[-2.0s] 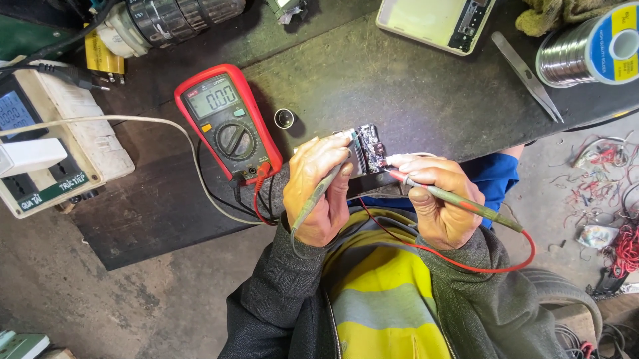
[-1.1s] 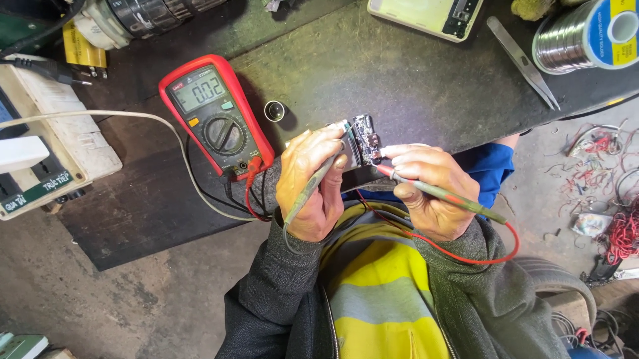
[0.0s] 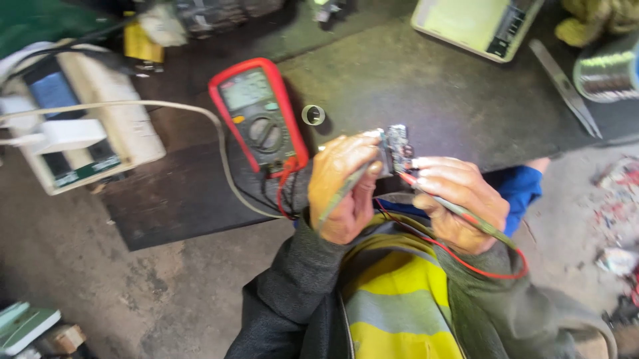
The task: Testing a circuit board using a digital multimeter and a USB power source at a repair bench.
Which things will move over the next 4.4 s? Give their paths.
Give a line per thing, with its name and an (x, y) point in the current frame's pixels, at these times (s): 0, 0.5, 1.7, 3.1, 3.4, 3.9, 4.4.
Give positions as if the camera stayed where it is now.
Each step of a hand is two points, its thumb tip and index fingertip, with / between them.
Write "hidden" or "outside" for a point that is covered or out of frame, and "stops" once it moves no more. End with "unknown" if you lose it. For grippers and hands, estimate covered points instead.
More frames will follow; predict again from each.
left hand: (381, 166)/(378, 149) (368, 170)/(374, 154) (382, 162)/(377, 148) (382, 163)/(378, 149) (383, 163)/(378, 148) (383, 163)/(378, 147) (370, 170)/(376, 153)
right hand: (405, 200)/(416, 184) (416, 202)/(421, 185) (405, 198)/(415, 179) (416, 201)/(421, 183) (414, 201)/(419, 183) (412, 201)/(418, 184) (421, 203)/(423, 185)

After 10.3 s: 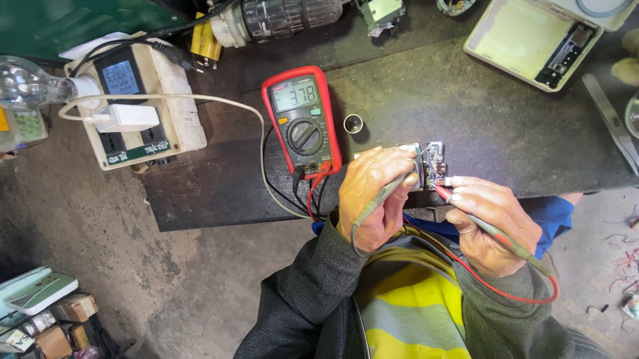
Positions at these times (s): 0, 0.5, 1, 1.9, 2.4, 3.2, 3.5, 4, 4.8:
left hand: (407, 182)/(413, 167) (421, 178)/(417, 161) (418, 177)/(414, 161) (409, 180)/(415, 165) (407, 180)/(413, 165) (421, 176)/(416, 159) stops

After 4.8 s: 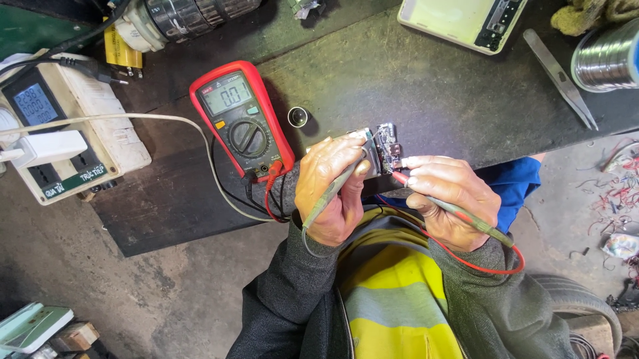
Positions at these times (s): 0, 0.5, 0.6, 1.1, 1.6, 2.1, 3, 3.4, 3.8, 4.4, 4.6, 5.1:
left hand: (370, 166)/(363, 151) (357, 170)/(361, 156) (356, 170)/(361, 155) (354, 173)/(360, 156) (361, 171)/(362, 153) (369, 166)/(360, 149) (367, 165)/(361, 149) (367, 165)/(362, 151) (372, 165)/(363, 149) (370, 165)/(362, 148) (370, 165)/(362, 148) (359, 171)/(363, 154)

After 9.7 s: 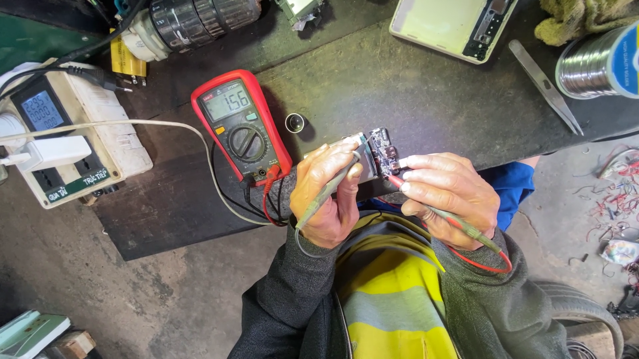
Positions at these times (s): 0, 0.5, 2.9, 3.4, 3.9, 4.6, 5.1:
left hand: (362, 170)/(354, 154) (363, 169)/(355, 154) (364, 169)/(356, 154) (364, 169)/(356, 154) (364, 170)/(357, 155) (348, 176)/(352, 159) (350, 176)/(351, 158)

